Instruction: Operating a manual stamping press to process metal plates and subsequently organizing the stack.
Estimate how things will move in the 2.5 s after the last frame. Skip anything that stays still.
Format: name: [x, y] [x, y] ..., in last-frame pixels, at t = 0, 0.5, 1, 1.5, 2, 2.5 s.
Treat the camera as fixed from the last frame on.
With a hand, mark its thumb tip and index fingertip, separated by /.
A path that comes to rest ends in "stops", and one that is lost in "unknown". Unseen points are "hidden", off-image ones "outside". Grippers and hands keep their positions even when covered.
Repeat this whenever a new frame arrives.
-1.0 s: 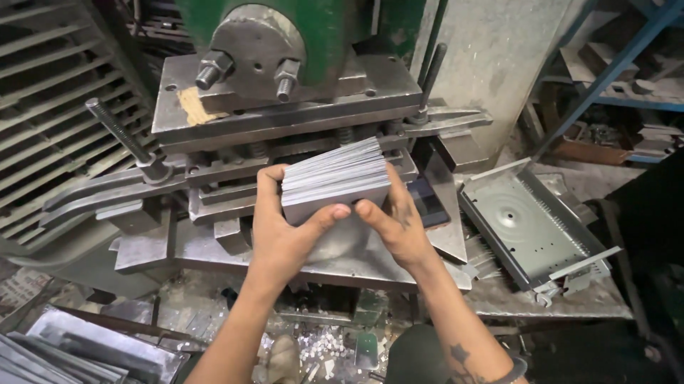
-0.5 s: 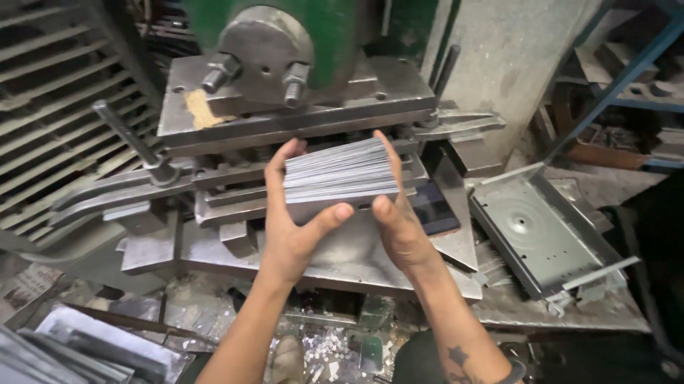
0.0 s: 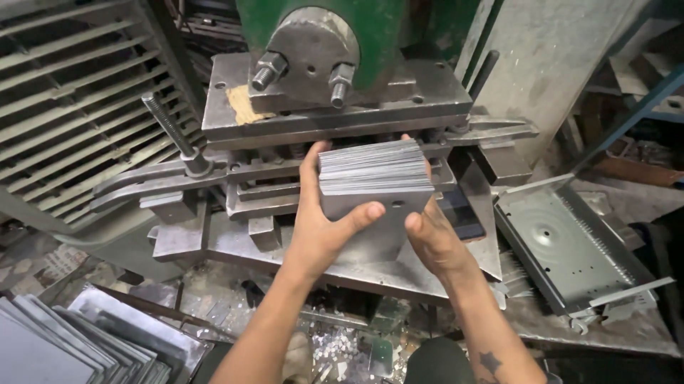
left hand: [395, 210]/[332, 140] [388, 205]/[340, 149] [398, 212]/[353, 191] [388, 206]/[345, 151] [392, 208]/[358, 178] [383, 214]/[349, 182]
right hand: [406, 216]/[404, 149] [387, 206]/[396, 154] [372, 210]/[384, 192] [397, 208]/[415, 125] [364, 211]/[388, 186] [368, 239]/[381, 230]

